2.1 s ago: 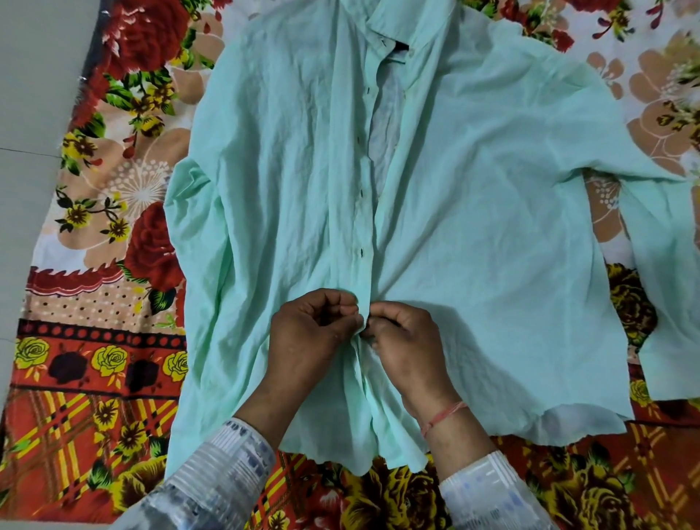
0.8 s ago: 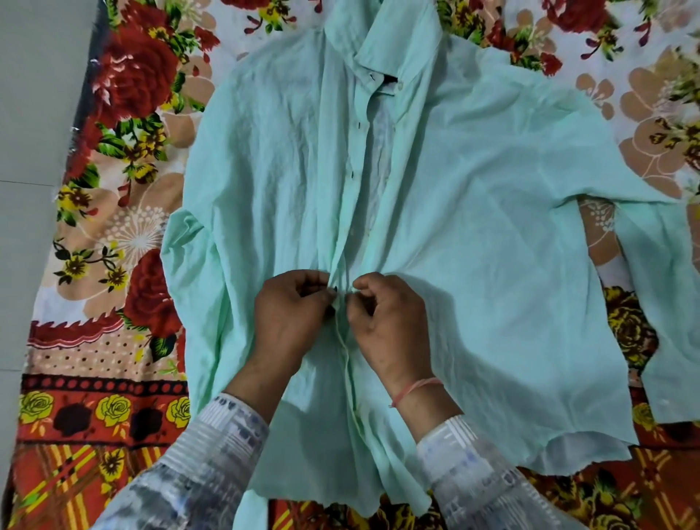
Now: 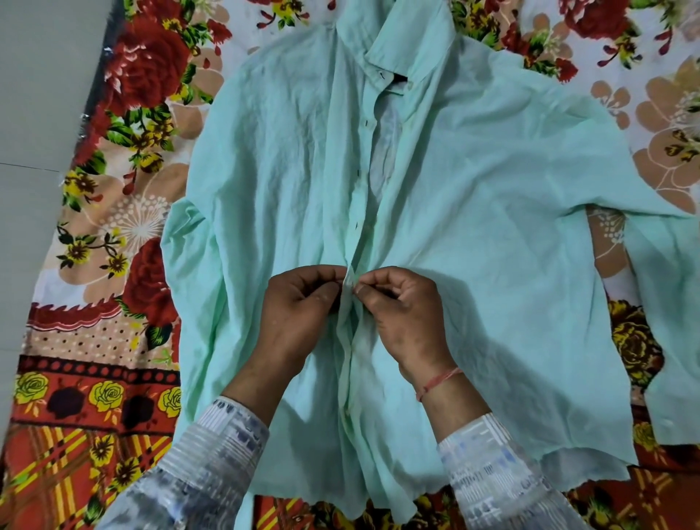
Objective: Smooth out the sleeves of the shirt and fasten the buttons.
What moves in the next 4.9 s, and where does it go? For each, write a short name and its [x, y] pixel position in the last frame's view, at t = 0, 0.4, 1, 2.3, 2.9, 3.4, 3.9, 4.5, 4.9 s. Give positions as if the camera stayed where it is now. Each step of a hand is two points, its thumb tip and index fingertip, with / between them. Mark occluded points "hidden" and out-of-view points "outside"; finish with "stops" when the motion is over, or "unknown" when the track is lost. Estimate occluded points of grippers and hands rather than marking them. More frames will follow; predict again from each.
mint green shirt: [392, 246] [397, 247] [396, 247] [390, 226] [385, 259] [382, 255] [385, 255] stops
left hand: [333, 289]/[345, 277] [355, 288]/[352, 272] [348, 283]/[350, 266] [334, 248]/[338, 235] [337, 228]/[338, 216] [340, 226]/[345, 217] [353, 232]/[348, 217] [358, 235]/[354, 217] [350, 228]/[350, 218]
right hand: [360, 286]/[359, 284] [368, 285]/[361, 280] [362, 276]/[365, 293] [384, 248]/[376, 240] [361, 236]/[367, 230] [361, 222]/[355, 221] [367, 221]/[358, 217] [371, 221]/[375, 208] [368, 216]/[364, 206]

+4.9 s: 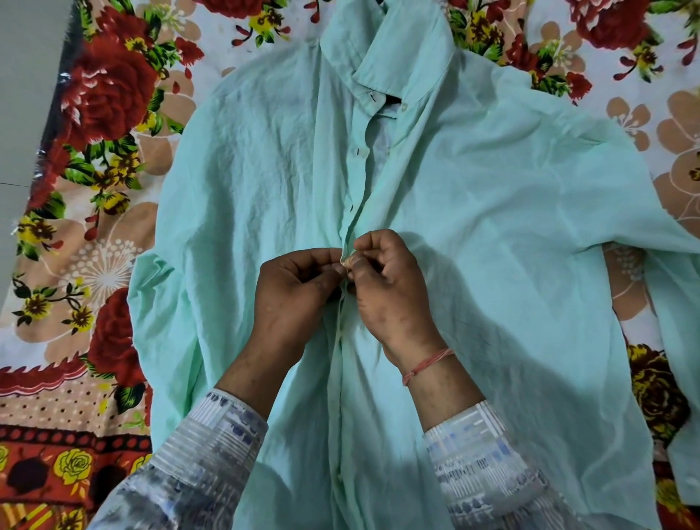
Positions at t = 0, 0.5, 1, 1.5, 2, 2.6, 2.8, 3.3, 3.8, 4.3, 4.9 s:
mint green shirt: [383, 304] [382, 304] [379, 303] [379, 307] [378, 306] [380, 306] [378, 307] [377, 303] [369, 301] stops
left hand: [339, 272]/[339, 261] [349, 282]/[344, 262] [342, 274]/[339, 256] [343, 282]/[340, 258] [340, 278]/[343, 253] [336, 270]/[342, 251] [329, 269]/[332, 251] [354, 214]/[347, 201] [333, 200]/[340, 192] [338, 196]/[339, 189] [327, 188]/[337, 178]
right hand: [358, 260]/[353, 252] [354, 263]/[357, 259] [359, 264]/[374, 264] [366, 267]/[372, 267] [363, 265]/[373, 265] [366, 260]/[366, 256] [363, 260]/[360, 251] [381, 206]/[373, 211] [364, 205]/[370, 218] [360, 185]/[357, 193] [356, 186]/[352, 196]

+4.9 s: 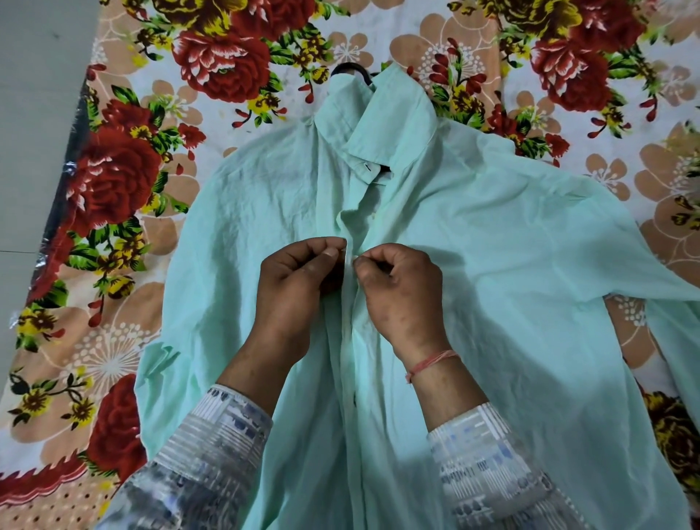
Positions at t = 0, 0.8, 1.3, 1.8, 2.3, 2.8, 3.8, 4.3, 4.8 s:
mint green shirt: [381, 369] [382, 367] [384, 353] [382, 342] [383, 344] [386, 346] [384, 346] [390, 339] [387, 325]
left hand: [333, 260]/[342, 251] [351, 271]/[342, 253] [345, 216]/[346, 199] [338, 213]/[349, 201] [343, 213]/[354, 202] [352, 214]/[354, 199] [354, 210]/[353, 192] [359, 192]/[352, 188] [383, 175]/[365, 164]
right hand: [361, 257]/[357, 267] [362, 259]/[358, 277] [378, 235]/[365, 232] [360, 221]/[370, 211] [371, 202]/[365, 204] [366, 204]/[361, 201] [371, 206]/[363, 201] [403, 167]/[401, 165] [401, 181]/[393, 172]

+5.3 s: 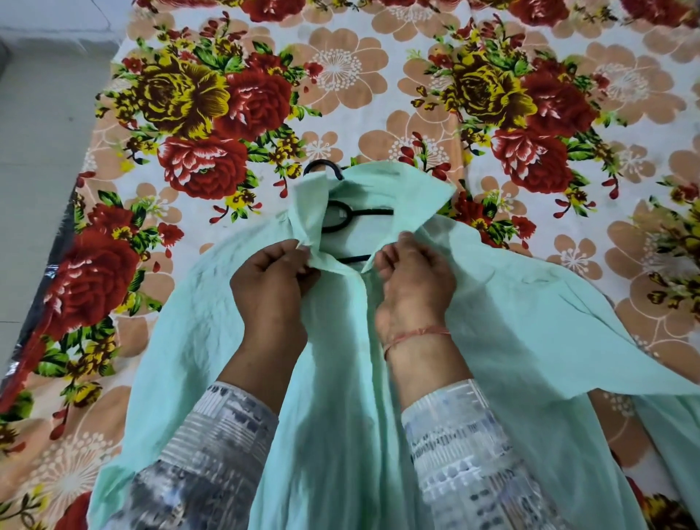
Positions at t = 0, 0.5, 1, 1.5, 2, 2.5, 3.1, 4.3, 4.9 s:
mint green shirt: [361, 432] [364, 429] [364, 430] [366, 430] [369, 429] [369, 430] [370, 439] [445, 525] outside
left hand: [307, 256]/[303, 250] [322, 271]/[314, 256] [323, 273]/[318, 259] [329, 281]/[321, 266] [328, 274]/[324, 263] [322, 273]/[323, 262] [302, 329]/[299, 294] outside outside
right hand: [390, 239]/[392, 245] [334, 258]/[331, 254] [335, 262]/[331, 259] [330, 265]/[325, 266] [339, 268]/[336, 268] [342, 269]/[339, 278] [379, 305]/[380, 274] outside outside

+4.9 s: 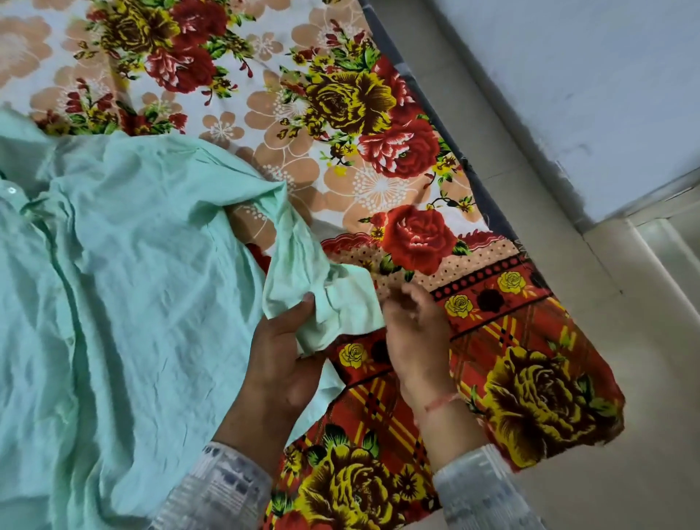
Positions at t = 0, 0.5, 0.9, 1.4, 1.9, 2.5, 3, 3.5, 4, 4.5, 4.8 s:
left hand: [320, 298]/[329, 283] [321, 338]/[289, 295] [348, 353]/[347, 349] [318, 331]/[323, 327] [343, 359]/[350, 332] [328, 339]/[334, 333] [336, 346]/[345, 324] [329, 337]/[332, 321] [322, 335]/[339, 317] [323, 344]/[336, 337] [331, 346]/[343, 341]
right hand: [384, 294]/[379, 287] [373, 320]/[373, 301] [355, 345]/[356, 335] [361, 351]/[363, 339] [359, 350]/[351, 338] [342, 342]/[351, 341] [351, 343]/[352, 321] [344, 333]/[350, 333] [342, 359]/[347, 323] [376, 344]/[369, 330] [388, 342]/[380, 330]

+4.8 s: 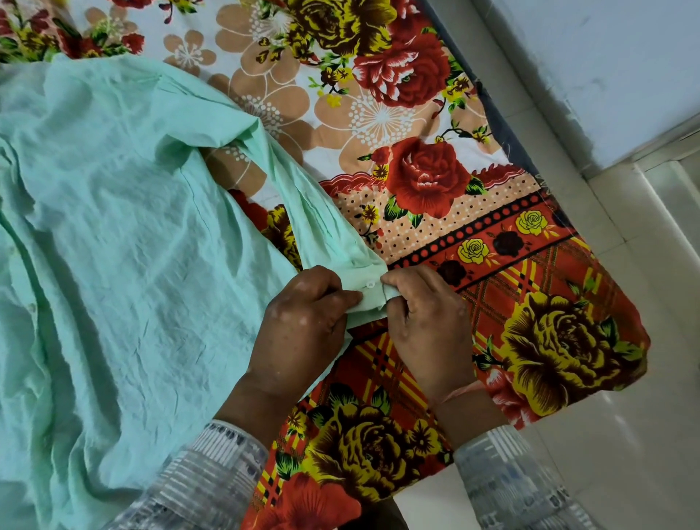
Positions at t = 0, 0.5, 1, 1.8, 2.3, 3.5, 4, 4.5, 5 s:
mint green shirt: [82, 286] [71, 295] [71, 295] [18, 326] outside outside outside outside outside
left hand: [335, 298]/[348, 292] [292, 295]/[290, 278] outside outside outside outside outside outside outside
right hand: [400, 291]/[389, 278] [329, 282]/[329, 247] outside outside outside outside outside outside outside

